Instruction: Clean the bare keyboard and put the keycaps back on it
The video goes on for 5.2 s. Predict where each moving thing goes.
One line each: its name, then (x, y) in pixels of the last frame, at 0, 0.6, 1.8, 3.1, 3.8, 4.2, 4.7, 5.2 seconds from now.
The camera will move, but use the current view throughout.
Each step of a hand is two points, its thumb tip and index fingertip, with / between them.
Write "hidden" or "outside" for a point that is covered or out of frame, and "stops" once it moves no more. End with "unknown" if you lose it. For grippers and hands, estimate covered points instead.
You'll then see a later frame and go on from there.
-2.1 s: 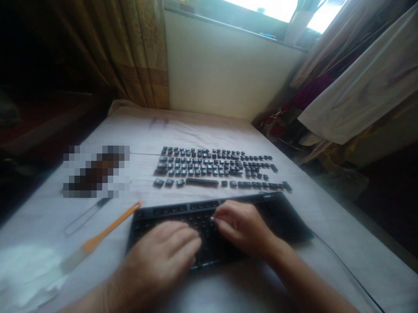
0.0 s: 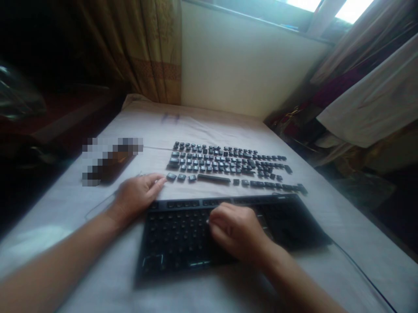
small white cotton swab: (208, 222) hidden hidden hidden (199, 222) (195, 223) (190, 224) (185, 225)
right hand: (217, 222)/(214, 228) (216, 221)/(213, 227) (215, 220)/(213, 228) (208, 222)/(206, 229) (207, 221)/(202, 226) (201, 223)/(198, 228) (200, 222)/(196, 227) (193, 226)/(188, 231)

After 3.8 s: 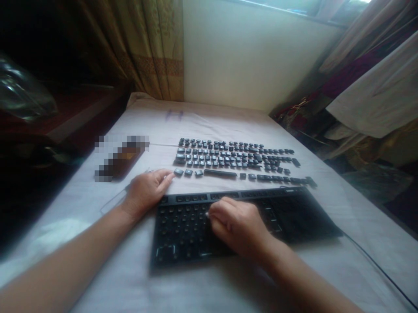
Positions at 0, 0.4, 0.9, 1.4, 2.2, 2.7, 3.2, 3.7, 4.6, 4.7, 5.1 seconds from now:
small white cotton swab: (208, 215) (204, 216) (199, 217) (194, 218) hidden hidden hidden hidden hidden hidden hidden
right hand: (215, 214)/(211, 219) (209, 216)/(206, 221) (209, 215)/(205, 220) (202, 219)/(197, 223) (201, 217)/(196, 220) (194, 220)/(190, 223) (192, 219)/(188, 222) (191, 218)/(187, 220) (183, 217)/(180, 219) (182, 218)/(179, 220) (171, 220)/(169, 222)

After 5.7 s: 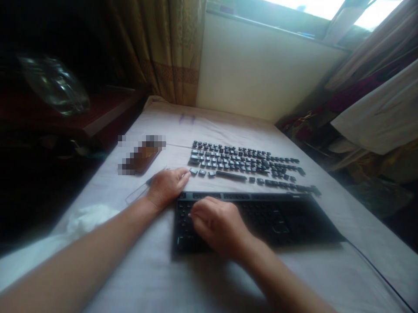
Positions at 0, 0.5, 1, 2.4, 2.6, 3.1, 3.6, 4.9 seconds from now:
small white cotton swab: (190, 215) hidden hidden (200, 218) (210, 220) hidden hidden hidden
right hand: (196, 216)/(192, 219) (190, 225)/(188, 228) (188, 224)/(187, 227) (209, 218)/(206, 224) (218, 220)/(214, 226) (212, 222)/(208, 229) (212, 220)/(211, 228) (219, 218)/(218, 231)

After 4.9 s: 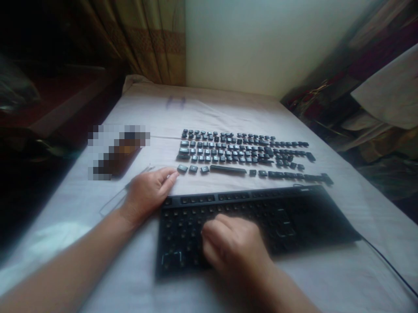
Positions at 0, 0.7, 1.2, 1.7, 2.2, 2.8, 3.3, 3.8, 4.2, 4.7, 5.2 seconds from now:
small white cotton swab: hidden (215, 229) (216, 228) (216, 227) (225, 230) (231, 225) (236, 221) (237, 221) (239, 221) (240, 221) (240, 227)
right hand: (212, 229)/(210, 243) (226, 229)/(222, 239) (221, 227)/(219, 239) (227, 225)/(223, 235) (234, 228)/(231, 239) (230, 227)/(227, 236) (245, 222)/(240, 228) (240, 229)/(237, 236) (240, 229)/(236, 235) (250, 222)/(245, 228) (249, 227)/(245, 231)

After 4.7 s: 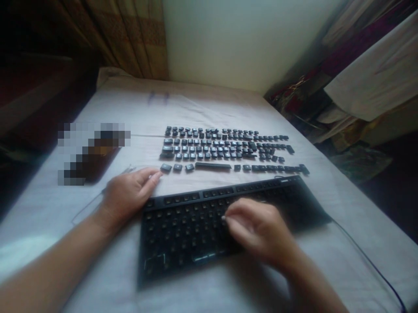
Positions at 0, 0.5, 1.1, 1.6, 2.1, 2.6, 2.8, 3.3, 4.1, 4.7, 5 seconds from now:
small white cotton swab: (224, 217) (224, 222) (233, 208) (242, 195) (231, 209) (250, 209) (245, 206) (254, 210) (241, 221) (243, 219) (244, 218)
left hand: (158, 176)/(159, 174) (157, 176)/(158, 175) (158, 175)/(158, 174) (157, 175)/(157, 172) (155, 173)/(156, 169) (153, 172)/(153, 172) (152, 171)/(150, 172) (147, 172)/(144, 172) stops
right hand: (233, 217)/(229, 224) (233, 222)/(230, 226) (232, 222)/(228, 228) (249, 200)/(244, 202) (237, 214)/(231, 217) (257, 212)/(250, 212) (253, 211)/(246, 212) (262, 214)/(256, 215) (249, 220)/(246, 229) (242, 218)/(239, 229) (241, 220)/(239, 230)

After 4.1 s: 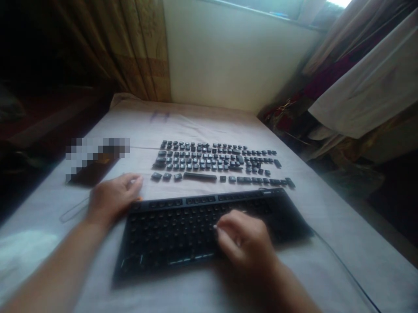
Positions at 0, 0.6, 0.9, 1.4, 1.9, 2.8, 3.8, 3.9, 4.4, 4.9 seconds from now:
small white cotton swab: (216, 227) (219, 225) (220, 224) (222, 223) (219, 225) (235, 214) hidden hidden (230, 223) (236, 223)
right hand: (223, 226)/(221, 235) (219, 226)/(216, 237) (217, 227)/(215, 237) (231, 222)/(228, 231) (227, 225)/(225, 237) (241, 214)/(238, 222) (233, 226)/(231, 232) (234, 225)/(231, 231) (239, 221)/(235, 227) (244, 222)/(240, 228)

